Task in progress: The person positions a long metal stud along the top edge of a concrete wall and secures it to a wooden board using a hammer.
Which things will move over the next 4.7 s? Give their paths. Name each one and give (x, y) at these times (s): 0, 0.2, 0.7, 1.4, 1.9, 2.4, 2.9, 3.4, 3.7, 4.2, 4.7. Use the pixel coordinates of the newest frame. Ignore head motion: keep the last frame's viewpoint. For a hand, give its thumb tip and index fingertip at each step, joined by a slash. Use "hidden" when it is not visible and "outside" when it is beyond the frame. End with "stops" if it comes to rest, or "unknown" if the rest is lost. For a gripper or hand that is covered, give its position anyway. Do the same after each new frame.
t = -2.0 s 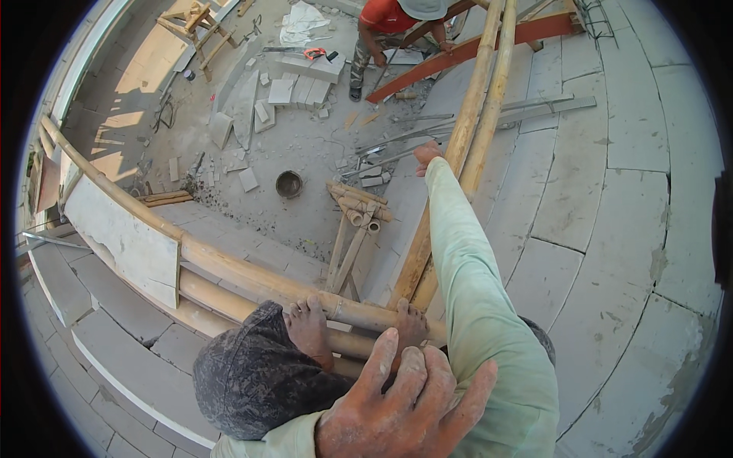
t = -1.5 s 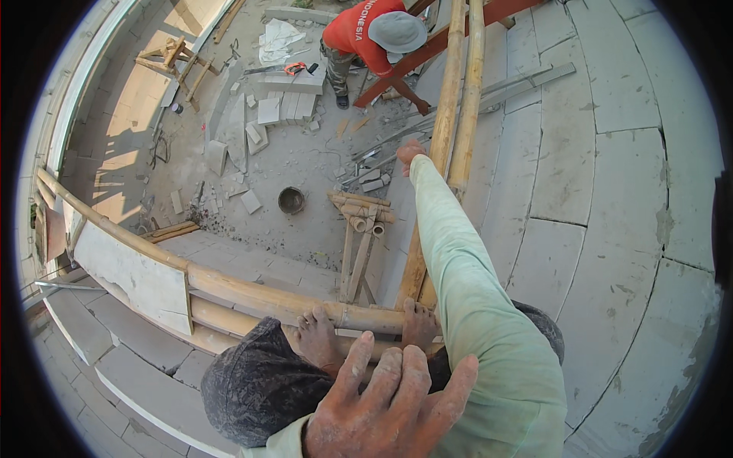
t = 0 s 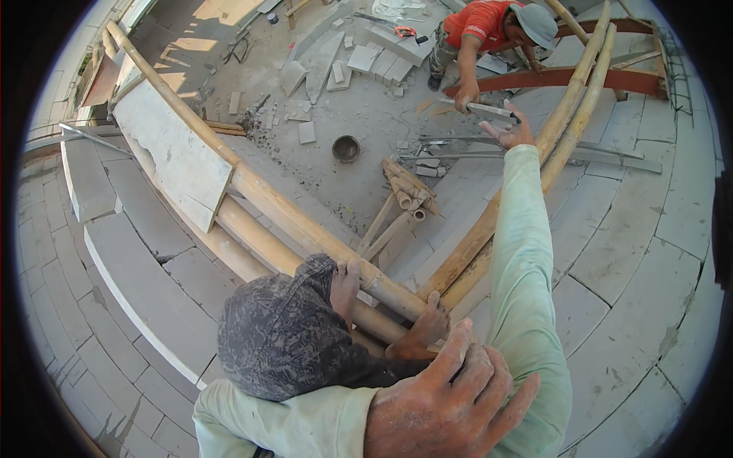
long silver metal stud: (486, 110) (482, 123) (422, 133) outside (86, 43) hidden hidden hidden hidden hidden hidden
left hand: (496, 413)/(532, 372) (497, 417)/(530, 385) (511, 407)/(539, 385) (562, 299)/(577, 229) unknown
right hand: (515, 104)/(509, 108) (484, 113)/(476, 113) (434, 171)/(432, 167) (427, 122)/(428, 76) (601, 384)/(704, 288) unknown

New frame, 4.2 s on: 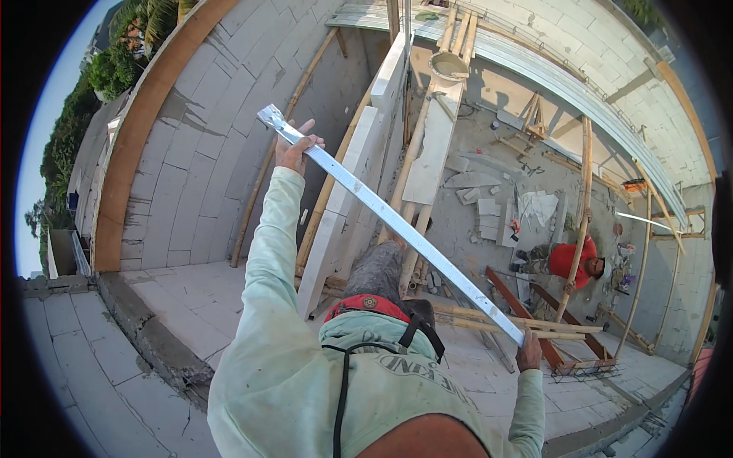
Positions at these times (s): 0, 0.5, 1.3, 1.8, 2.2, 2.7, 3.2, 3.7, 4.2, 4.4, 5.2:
long silver metal stud: (397, 223) (385, 148) (351, 57) outside outside outside outside outside outside outside outside
left hand: (312, 135)/(292, 119) (319, 95)/(317, 93) (358, 46)/(357, 48) (352, 50)/(346, 60) (327, 84)/(320, 92) (337, 116)/(325, 126) (346, 136)/(335, 145) (348, 189)/(334, 198) (350, 196)/(337, 208) (367, 173)/(354, 187) (364, 165)/(352, 176)
right hand: (524, 342)/(528, 327) (518, 264)/(520, 245) (484, 162)/(492, 146) (472, 53)/(475, 41) (452, 4)/outside outside outside outside stops

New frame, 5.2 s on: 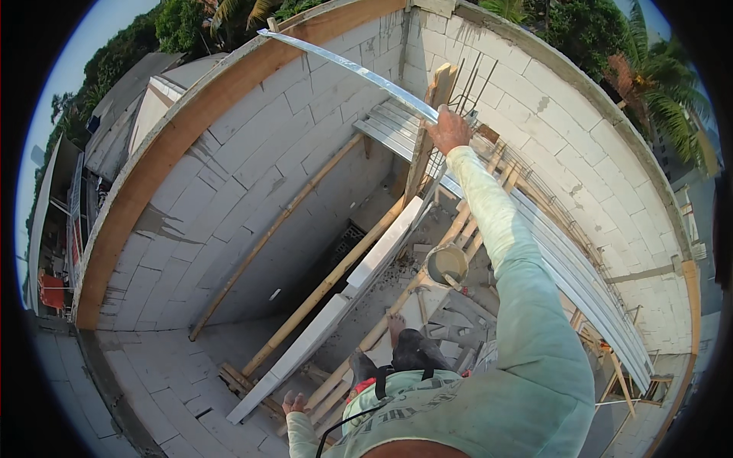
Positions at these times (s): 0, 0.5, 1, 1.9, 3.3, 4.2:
long silver metal stud: (357, 71) (354, 68) (354, 64) (366, 63) (390, 70) (351, 56)
left hand: (299, 392)/(290, 387) (307, 389)/(297, 386) (314, 392)/(302, 390) (307, 393)/(299, 389) (315, 392)/(306, 389) (314, 387)/(306, 384)
right hand: (425, 119)/(442, 115) (427, 123)/(442, 118) (432, 118)/(448, 113) (440, 111)/(457, 102) (450, 101)/(462, 104) (443, 100)/(452, 99)

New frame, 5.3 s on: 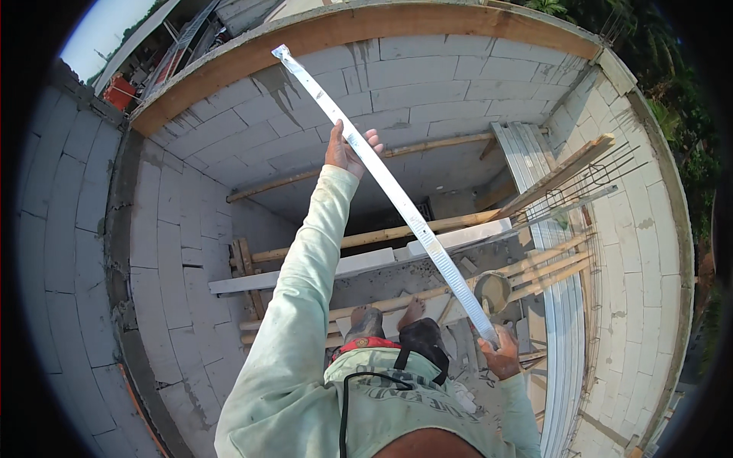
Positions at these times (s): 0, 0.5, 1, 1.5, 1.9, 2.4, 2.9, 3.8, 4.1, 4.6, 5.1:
long silver metal stud: (395, 195) (362, 200) (335, 175) (383, 191) (402, 213) (416, 233) (418, 248) (418, 282) (420, 287) (396, 311) (403, 314)
left hand: (335, 118)/(356, 125) (300, 141)/(322, 141) (321, 161)/(351, 176) (370, 212)/(382, 228) (379, 240)/(388, 259) (391, 257)/(394, 277) (393, 267)/(395, 284) (396, 289)/(394, 309) (400, 294)/(398, 310) (379, 304)/(376, 335) (411, 279)/(413, 268)
right hand: (483, 339)/(493, 325) (483, 335)/(492, 323) (470, 244)/(473, 229) (442, 115)/(438, 81) (462, 164)/(463, 157) (477, 195)/(482, 190) (479, 213)/(479, 214) (486, 248)/(475, 253) (484, 255)/(473, 260) (467, 274)/(452, 272) (456, 276)/(444, 275)

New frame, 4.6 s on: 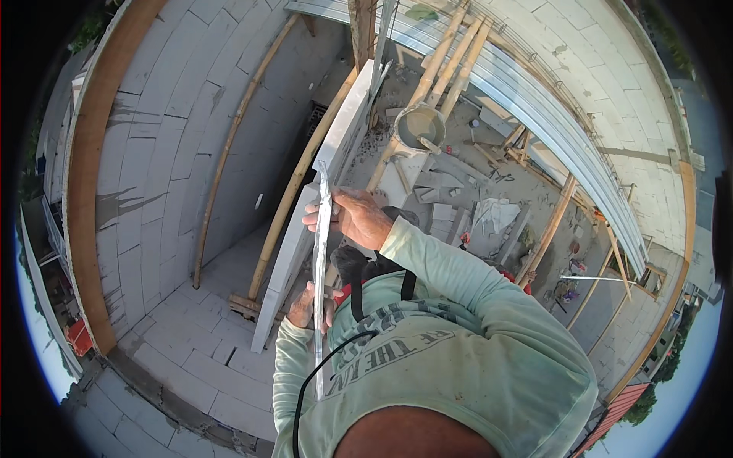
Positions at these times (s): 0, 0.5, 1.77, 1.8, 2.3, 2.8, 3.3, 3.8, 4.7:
long silver metal stud: (320, 275) (331, 267) (358, 261) (359, 263) (334, 244) (290, 259) (274, 269) (274, 250) (249, 174)
claw hammer with wooden handle: (402, 175) (402, 175) (402, 175) (402, 175) (402, 175) (402, 175) (402, 174) (418, 201) (475, 215)
left hand: (307, 278)/(339, 293) (302, 238)/(304, 217) (303, 221)/(310, 221) (306, 227)/(313, 228) (309, 276)/(311, 278) (287, 276)/(292, 280) (282, 283)/(284, 287) (279, 275)/(283, 279) (253, 186)/(259, 189)
right hand: (337, 183)/(323, 196) (337, 189)/(327, 199) (353, 192)/(352, 198) (356, 190)/(356, 196) (352, 167)/(344, 174) (406, 190)/(413, 189) (401, 184)/(408, 179) (416, 210)/(423, 211) (470, 226)/(477, 227)

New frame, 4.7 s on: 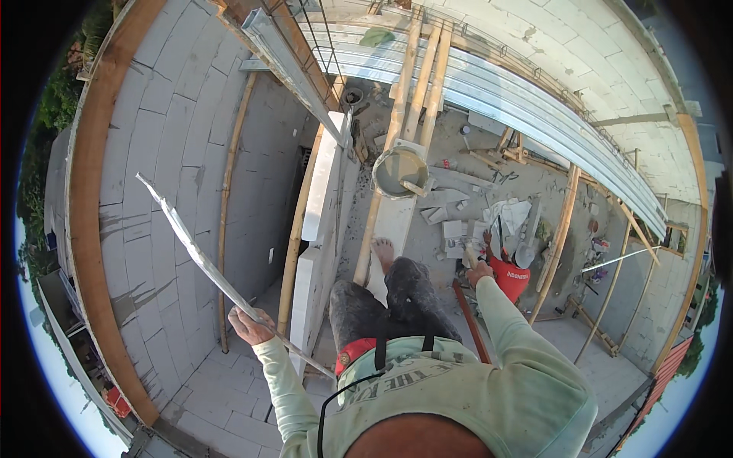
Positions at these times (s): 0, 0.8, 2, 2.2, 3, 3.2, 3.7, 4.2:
long silver metal stud: (229, 293) (188, 225) (355, 64) (340, 41) outside outside (267, 9) (255, 18)
claw hammer with wooden handle: (472, 256) (499, 190) (488, 71) (480, 38) outside outside outside outside
left hand: (236, 305)/(243, 303) (190, 229)/(201, 228) (339, 91)/(339, 101) (330, 58)/(337, 66) (345, 5)/(344, 14) outside/(334, 7) (278, 15)/(286, 19) (276, 17)/(283, 19)
right hand: (469, 269)/(477, 267) (489, 211)/(499, 210) (482, 102)/(492, 104) (480, 74)/(488, 76) (468, 22)/(472, 22) outside outside outside

